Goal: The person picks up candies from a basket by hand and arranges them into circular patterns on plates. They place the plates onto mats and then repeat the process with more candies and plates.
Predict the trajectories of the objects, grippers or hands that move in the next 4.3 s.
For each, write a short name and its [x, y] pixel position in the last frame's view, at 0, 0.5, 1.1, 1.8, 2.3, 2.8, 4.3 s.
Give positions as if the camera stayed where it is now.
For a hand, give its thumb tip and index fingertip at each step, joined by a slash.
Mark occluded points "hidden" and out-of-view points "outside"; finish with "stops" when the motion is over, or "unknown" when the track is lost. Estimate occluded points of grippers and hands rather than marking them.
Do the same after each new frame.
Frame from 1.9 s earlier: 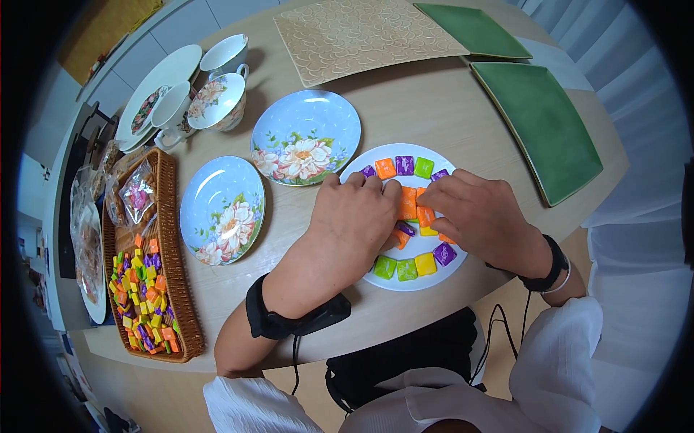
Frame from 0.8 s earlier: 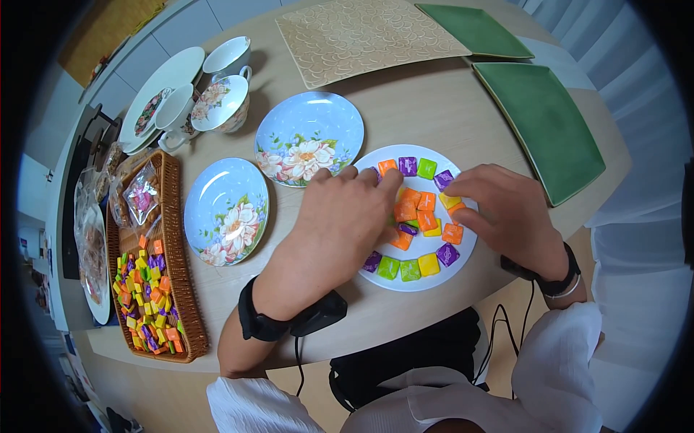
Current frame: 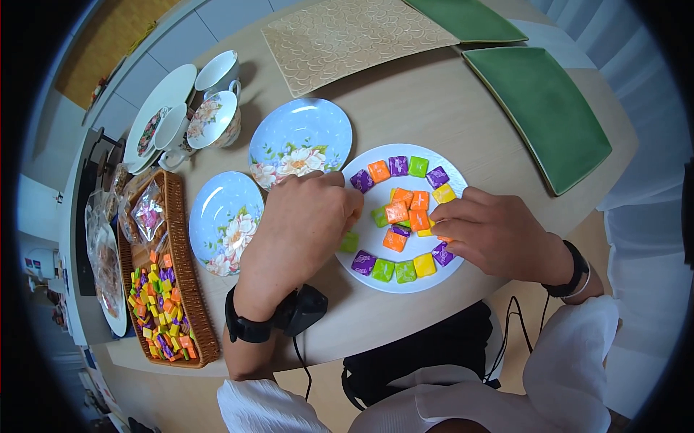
green wrapped candy: [349, 242] [353, 243] [359, 234] [364, 238] [355, 240] [356, 241] hidden
left hand: [345, 216]/[346, 214] [343, 254]/[349, 237] [342, 250]/[343, 226] [350, 252]/[361, 235] [340, 258]/[349, 234] [342, 259]/[352, 234] [350, 252]/[375, 227]
right hand: [451, 247]/[445, 234] [516, 239]/[507, 235] [520, 230]/[513, 225] stops

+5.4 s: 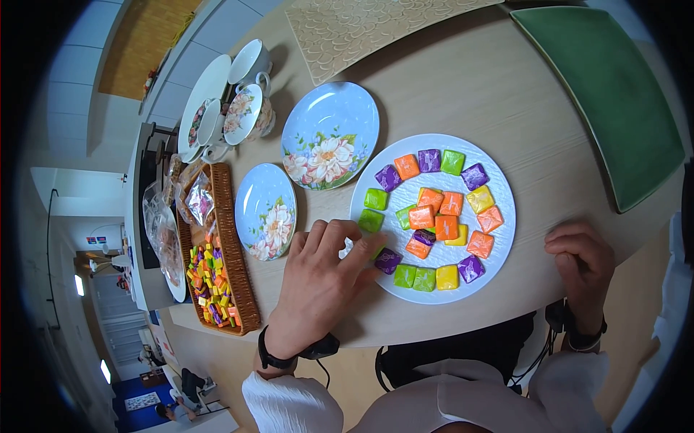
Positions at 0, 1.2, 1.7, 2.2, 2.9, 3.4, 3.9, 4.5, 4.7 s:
left hand: [367, 275]/[381, 239] [364, 276]/[382, 251] [368, 270]/[380, 254] [363, 260]/[367, 249] [355, 268]/[353, 236] [349, 270]/[355, 223] [349, 263]/[377, 232] [364, 265]/[382, 246] [358, 262]/[372, 244]

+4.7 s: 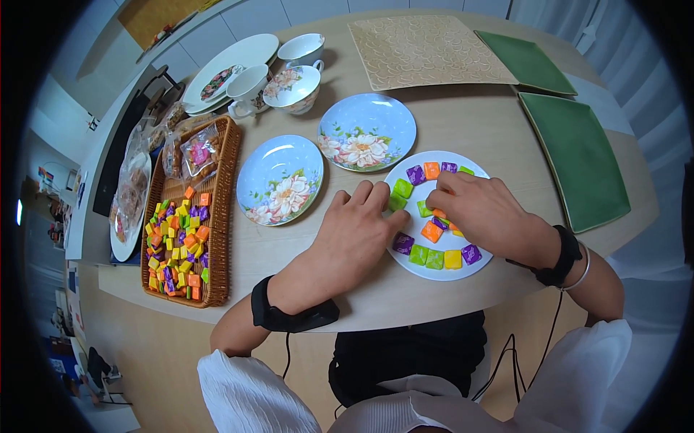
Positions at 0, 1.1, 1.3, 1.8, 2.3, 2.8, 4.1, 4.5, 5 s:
green wrapped candy: hidden [439, 193] [460, 216] stops
orange wrapped candy: hidden [409, 214] [414, 224] hidden hidden hidden [396, 225] stops
left hand: [384, 233]/[400, 220] [404, 223]/[415, 194] [394, 229]/[413, 213] [385, 232]/[399, 220] [387, 234]/[395, 221] [395, 252]/[398, 224] [381, 227]/[383, 201] [383, 217]/[393, 180] [386, 202]/[405, 168]
right hand: [453, 217]/[439, 205] [437, 197]/[428, 186] [460, 206]/[455, 196] [434, 261]/[417, 245] [429, 261]/[414, 240] [432, 263]/[419, 245] [536, 244]/[529, 240] stops

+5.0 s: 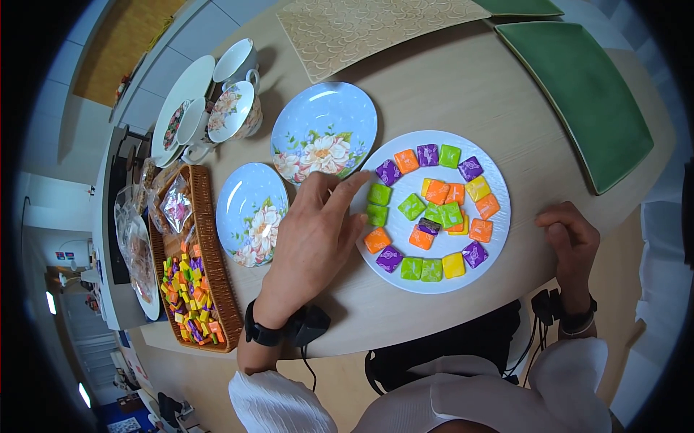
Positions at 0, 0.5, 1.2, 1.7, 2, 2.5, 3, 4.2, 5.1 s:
green wrapped candy: [451, 214] [451, 214] [451, 214] [451, 214] [451, 214] [452, 209] [440, 210] [428, 209] [428, 209]
left hand: [357, 219]/[366, 175] [363, 192]/[386, 155] [351, 246]/[366, 217] [391, 250]/[409, 234] [403, 263]/[412, 251] [404, 262]/[412, 249] [404, 262]/[411, 248] [387, 256]/[402, 231] [358, 272]/[342, 219]
right hand: [552, 225]/[542, 222] [551, 226]/[541, 224] [498, 234]/[489, 226] [472, 232]/[468, 224] [474, 222]/[467, 207] [456, 222]/[449, 201] [450, 220]/[440, 203] [486, 205]/[478, 183] [474, 240]/[462, 203]

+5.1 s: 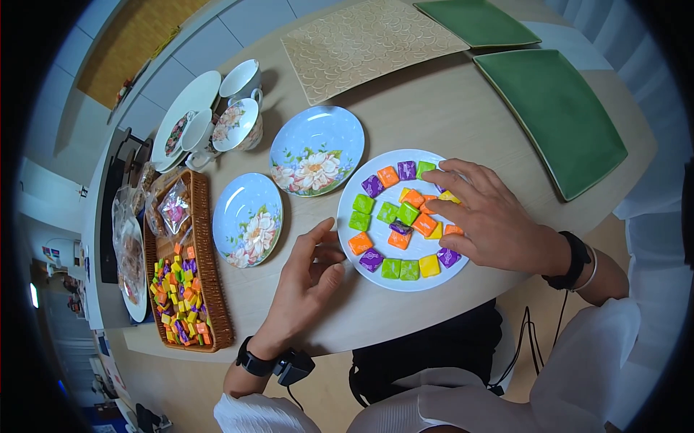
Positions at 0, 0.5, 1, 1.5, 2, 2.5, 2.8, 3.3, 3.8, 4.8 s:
white round plate: [406, 220] [406, 220] [409, 220] [408, 220] [408, 219] [408, 219] [409, 219] [409, 219] [387, 101] [362, 44]
left hand: [343, 268]/[330, 222] [345, 271]/[335, 228] [341, 267]/[344, 237] stops
right hand: [447, 241]/[436, 208] [468, 211]/[455, 172] [463, 195]/[456, 151] [448, 199]/[439, 149] [437, 175]/[436, 155] [437, 171]/[435, 155] [455, 163]/[448, 161] [468, 173]/[450, 175] [447, 64]/[432, 69] [403, 30]/[397, 31]

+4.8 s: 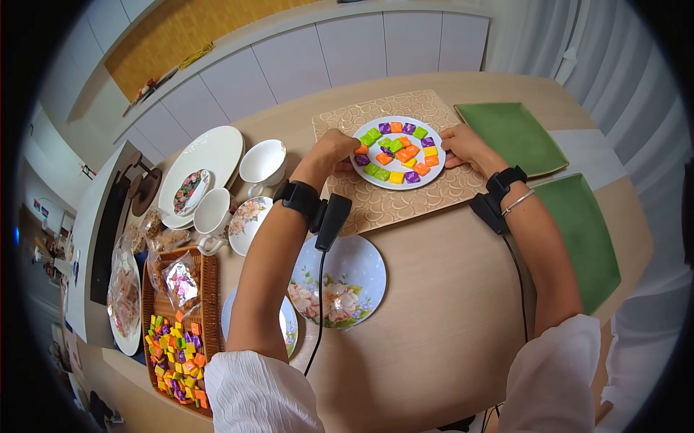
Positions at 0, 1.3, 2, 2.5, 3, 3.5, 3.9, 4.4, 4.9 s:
blue floral plate: [334, 280] [334, 280] [334, 280] [343, 292] [359, 311] stops
handful of wrapped candies: hidden hidden hidden hidden hidden [188, 355] [184, 346] [344, 325] [346, 341]
left hand: [359, 144]/[357, 148] [375, 147]/[355, 131] [405, 414]/[414, 395] [211, 393]/[196, 373] [210, 373]/[189, 328] [209, 369]/[201, 352] [196, 361]/[191, 348] [344, 340]/[350, 320] [324, 341]/[318, 320]
right hand: [442, 145]/[434, 142] [431, 142]/[444, 143] [404, 281]/[400, 259] [387, 284]/[381, 268] [440, 391]/[432, 376] [444, 385]/[436, 377] [440, 388]/[434, 381] [435, 396]/[430, 390] [437, 399]/[432, 390]

